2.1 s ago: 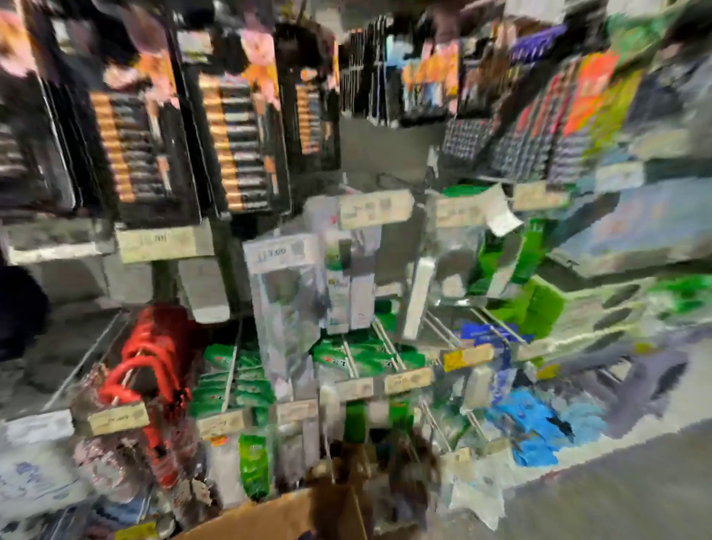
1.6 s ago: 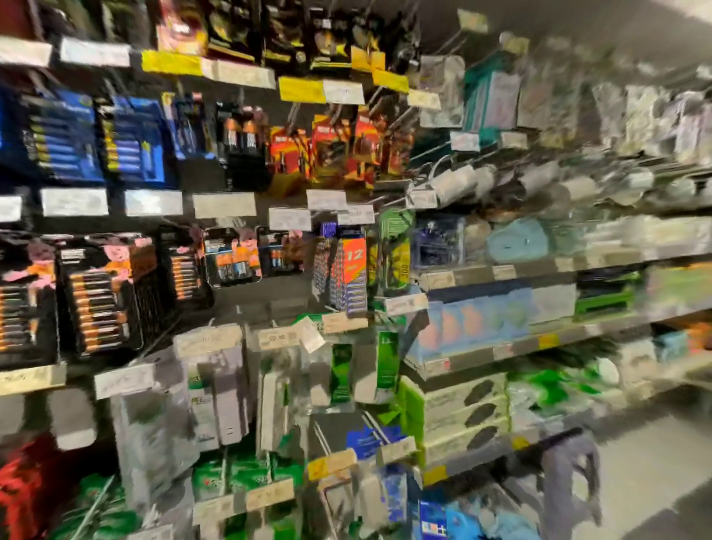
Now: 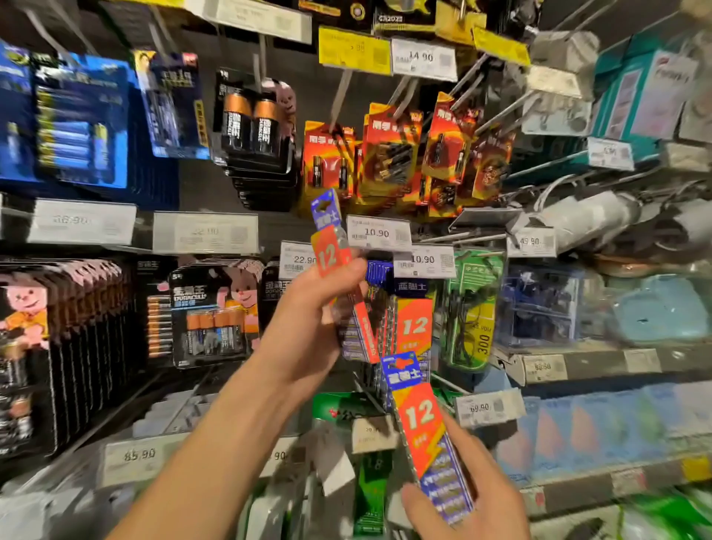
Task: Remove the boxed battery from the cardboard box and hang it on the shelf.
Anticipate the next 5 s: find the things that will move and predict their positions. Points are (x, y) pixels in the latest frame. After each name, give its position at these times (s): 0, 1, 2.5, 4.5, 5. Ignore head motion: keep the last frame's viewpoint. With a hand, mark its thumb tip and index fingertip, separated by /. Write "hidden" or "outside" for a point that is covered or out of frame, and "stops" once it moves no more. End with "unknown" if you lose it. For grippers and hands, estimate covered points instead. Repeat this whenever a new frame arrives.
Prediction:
blue and orange 12-pack of batteries: hidden (375, 300) (373, 258) hidden hidden
blue and orange 12-pack of batteries: hidden (338, 260) (369, 338) hidden hidden
hinged white 10.90 price tag: (379, 234) (377, 207) (372, 206) (358, 227) (358, 227)

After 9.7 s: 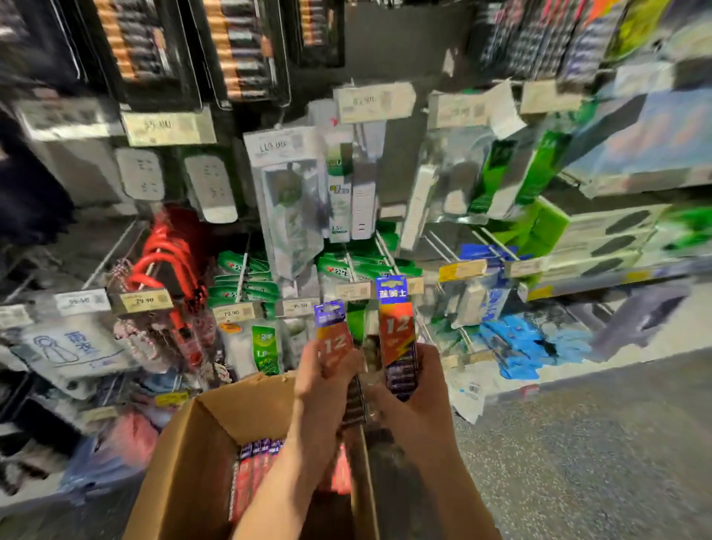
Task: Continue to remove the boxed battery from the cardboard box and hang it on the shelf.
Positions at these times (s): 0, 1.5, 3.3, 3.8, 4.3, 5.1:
blue and orange 12-pack of batteries: (397, 337) outside hidden outside hidden hidden
blue and orange 12-pack of batteries: (337, 359) outside outside outside outside outside
left hand: (359, 354)/(350, 342) outside outside outside outside outside
right hand: (367, 385)/(390, 358) (667, 93)/outside unknown

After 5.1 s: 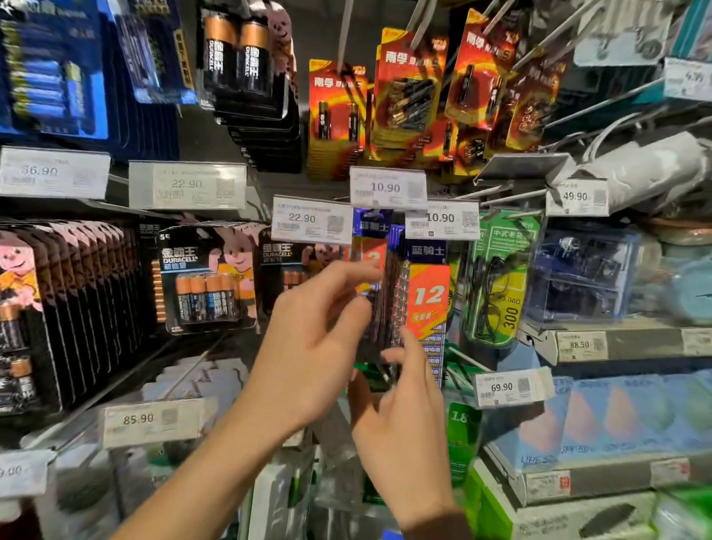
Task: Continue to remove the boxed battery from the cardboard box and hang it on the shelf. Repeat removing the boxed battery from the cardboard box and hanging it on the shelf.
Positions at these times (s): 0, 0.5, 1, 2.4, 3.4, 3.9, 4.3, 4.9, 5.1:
blue and orange 12-pack of batteries: (372, 267) (372, 263) (366, 252) hidden hidden hidden hidden hidden hidden
left hand: (364, 305)/(383, 270) (390, 300)/(388, 270) (378, 297)/(384, 284) outside outside outside outside outside outside
right hand: (352, 377)/(398, 319) (417, 494)/(424, 461) outside outside outside outside outside outside outside

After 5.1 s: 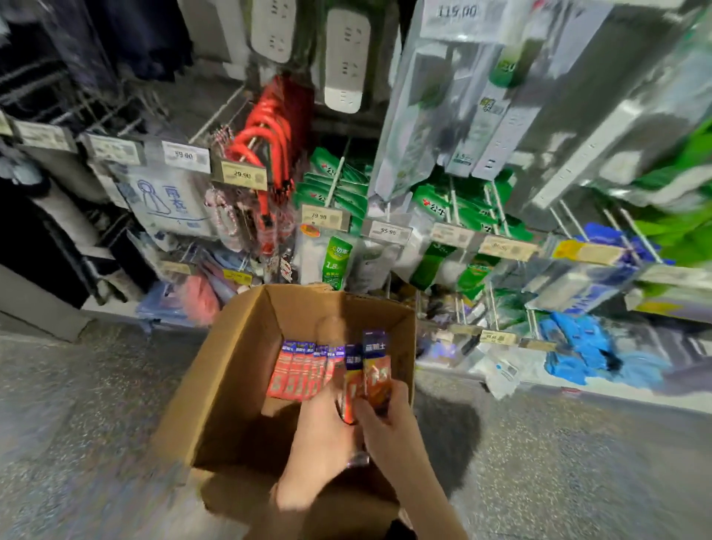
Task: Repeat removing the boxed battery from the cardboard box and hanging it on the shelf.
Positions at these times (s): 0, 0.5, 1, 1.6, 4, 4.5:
blue and orange 12-pack of batteries: (353, 395) (437, 364) outside outside outside hidden
blue and orange 12-pack of batteries: (377, 379) (544, 342) outside outside outside outside
left hand: (370, 412)/(378, 396) (454, 353)/(452, 353) outside outside outside unknown
right hand: (355, 398)/(368, 392) (509, 359)/(544, 343) outside outside outside outside

